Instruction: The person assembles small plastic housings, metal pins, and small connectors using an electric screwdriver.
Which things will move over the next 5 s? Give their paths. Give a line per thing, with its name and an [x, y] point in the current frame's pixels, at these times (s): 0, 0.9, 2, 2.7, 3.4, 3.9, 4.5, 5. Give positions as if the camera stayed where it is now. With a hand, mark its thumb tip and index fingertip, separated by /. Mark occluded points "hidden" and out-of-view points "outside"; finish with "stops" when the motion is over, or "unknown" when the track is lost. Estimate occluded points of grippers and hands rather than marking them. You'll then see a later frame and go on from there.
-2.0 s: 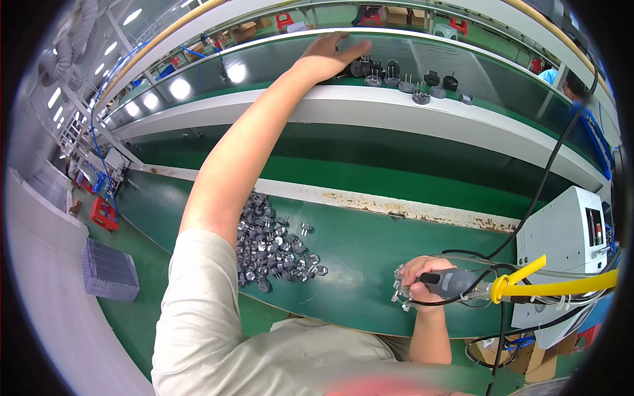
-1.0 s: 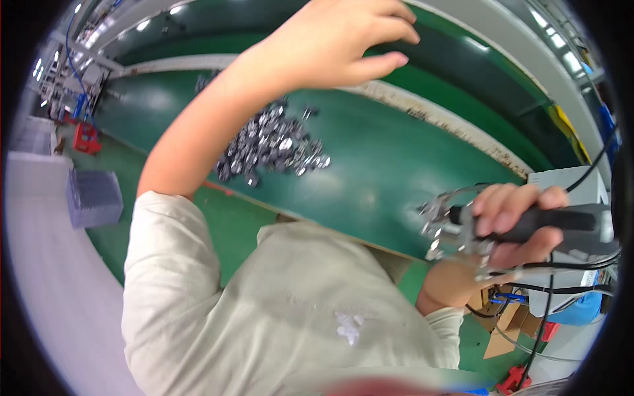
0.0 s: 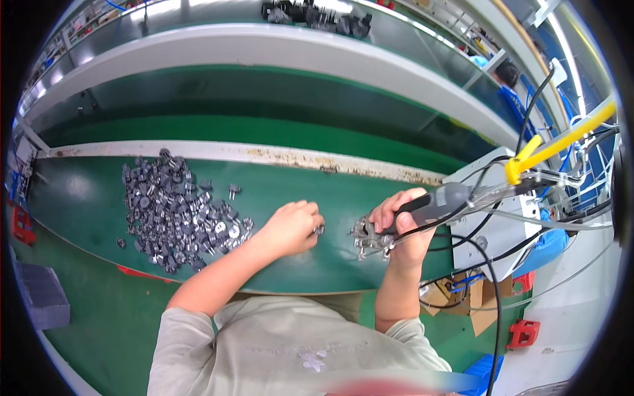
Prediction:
gray electric screwdriver: [428, 208] [422, 219] [408, 217] [396, 219] [403, 222] [399, 223] [433, 218] [413, 223]
right hand: [396, 216]/[401, 204] [408, 226]/[408, 214] [392, 219]/[394, 211] [357, 221]/[367, 216] [385, 226]/[388, 218] [379, 229]/[380, 220] [434, 213]/[428, 206] [412, 230]/[406, 215]

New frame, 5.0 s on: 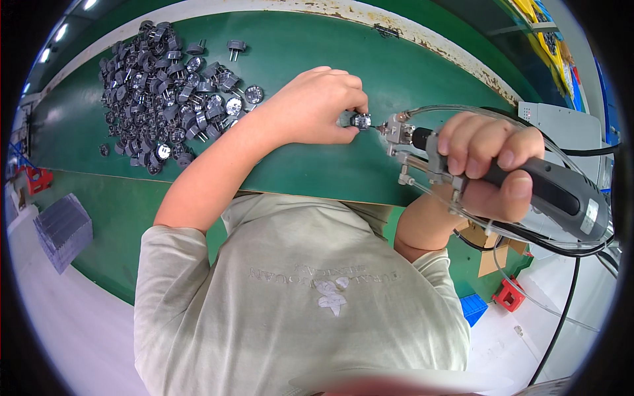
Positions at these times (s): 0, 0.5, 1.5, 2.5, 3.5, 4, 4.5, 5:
gray electric screwdriver: [520, 178] [508, 172] [507, 173] [530, 174] [531, 182] [519, 166] [513, 160] [502, 156]
round gray plug housing with pins: [361, 121] [361, 120] [361, 118] outside hidden hidden hidden hidden
round gray plug housing with pins: [237, 47] [237, 47] [237, 47] hidden [357, 120] stops
left hand: [350, 129]/[356, 112] [351, 127]/[356, 113] [353, 126]/[355, 112] [255, 31]/[261, 12] [348, 130]/[358, 107] [347, 128]/[353, 109] stops
right hand: [516, 191]/[512, 156] [486, 177]/[485, 149] [466, 159]/[464, 146] [504, 181]/[505, 143] [520, 196]/[512, 159] [494, 164]/[491, 142] [478, 148]/[484, 133] [424, 136]/[451, 125]

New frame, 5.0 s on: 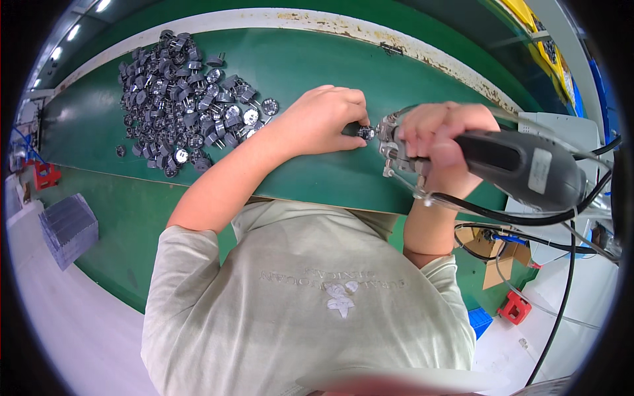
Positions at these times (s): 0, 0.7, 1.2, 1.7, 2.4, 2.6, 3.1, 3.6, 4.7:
gray electric screwdriver: [493, 158] [500, 176] [497, 180] [472, 159] [542, 197] [544, 191] [512, 165] [513, 162] [502, 155]
round gray plug housing with pins: [366, 132] [363, 131] [361, 131] [358, 131] outside outside hidden hidden hidden
round gray plug housing with pins: [269, 106] [269, 106] [269, 106] [269, 106] [279, 103] [282, 102] [358, 119] [366, 129] [367, 130]
right hand: [422, 144]/[447, 134] [476, 183]/[472, 156] [461, 186]/[464, 158] [394, 157]/[420, 143] [518, 195]/[511, 168] [527, 184]/[519, 161] [455, 136]/[468, 133] [461, 141]/[472, 136] [459, 142]/[465, 132]

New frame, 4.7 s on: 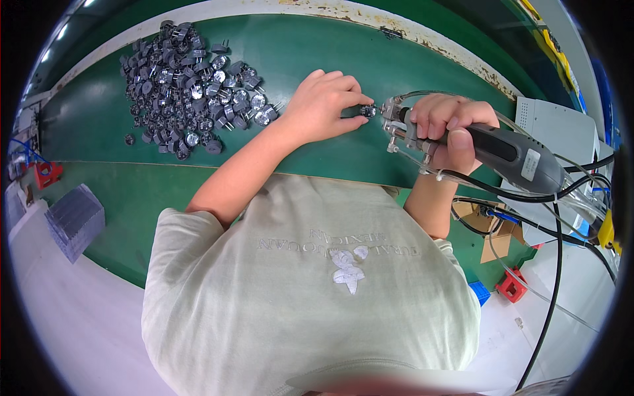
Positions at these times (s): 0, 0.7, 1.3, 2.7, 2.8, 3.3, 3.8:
gray electric screwdriver: [487, 146] [488, 150] [482, 142] [517, 187] [506, 186] [482, 173] [478, 172]
right hand: [448, 131]/[455, 121] [456, 144]/[454, 126] [432, 121]/[443, 120] [502, 179]/[497, 160] [487, 182]/[484, 160] [455, 169]/[452, 150] [442, 170]/[443, 149]

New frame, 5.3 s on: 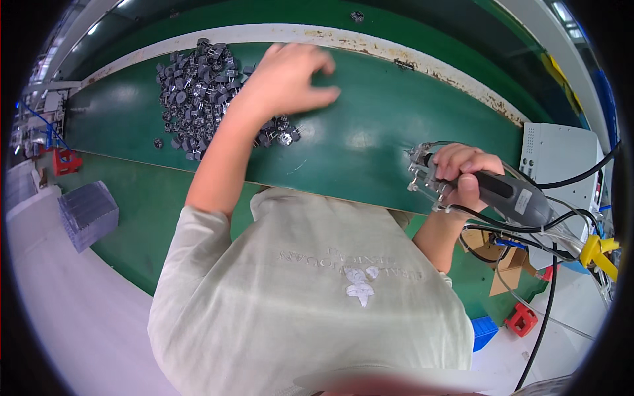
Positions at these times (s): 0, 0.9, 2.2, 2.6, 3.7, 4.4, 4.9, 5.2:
gray electric screwdriver: [492, 189] [492, 185] [478, 181] [472, 173] [469, 187] [465, 187] [469, 169] [482, 180]
round gray plug housing with pins: hidden [372, 138] [376, 143] [376, 144] [372, 145] [371, 145] [371, 147] [376, 49]
left hand: [328, 94]/[324, 70] [365, 149]/[371, 133] [369, 152]/[374, 138] [369, 151]/[375, 137] [368, 149]/[375, 139] [369, 150]/[375, 139] [369, 151]/[375, 139] [382, 58]/[381, 41]
right hand: [464, 179]/[466, 164] [467, 186]/[466, 164] [449, 179]/[451, 162] [408, 150]/[426, 150] [437, 183]/[440, 171] [427, 182]/[433, 169] [420, 163]/[430, 149] [457, 182]/[459, 155]

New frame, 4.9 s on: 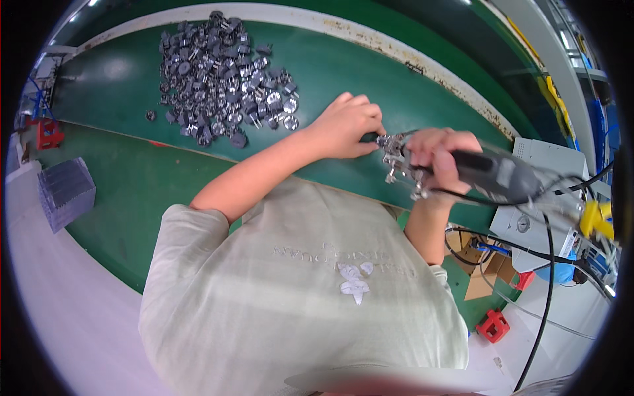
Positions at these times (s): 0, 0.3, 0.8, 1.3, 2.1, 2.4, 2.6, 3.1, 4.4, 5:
gray electric screwdriver: [480, 170] [493, 181] [496, 181] [495, 194] [504, 207] [498, 201] [498, 200] [497, 200] [493, 206] [487, 204]
round gray plug housing with pins: [382, 141] [397, 47] [400, 9] hidden hidden hidden hidden hidden hidden hidden
round gray plug housing with pins: hidden hidden [284, 96] [382, 146] [395, 155] stops
left hand: [371, 146]/[378, 135] [394, 57]/[395, 42] [281, 102]/[292, 88] [379, 153]/[382, 139] [386, 163]/[396, 148] stops
right hand: [438, 159]/[444, 148] [472, 181]/[472, 156] [462, 170]/[473, 163] [459, 173]/[472, 173] [475, 199]/[481, 185] [473, 192]/[476, 180] [474, 191]/[476, 178] [474, 192]/[475, 179] [466, 193]/[468, 184] [449, 188]/[457, 183]

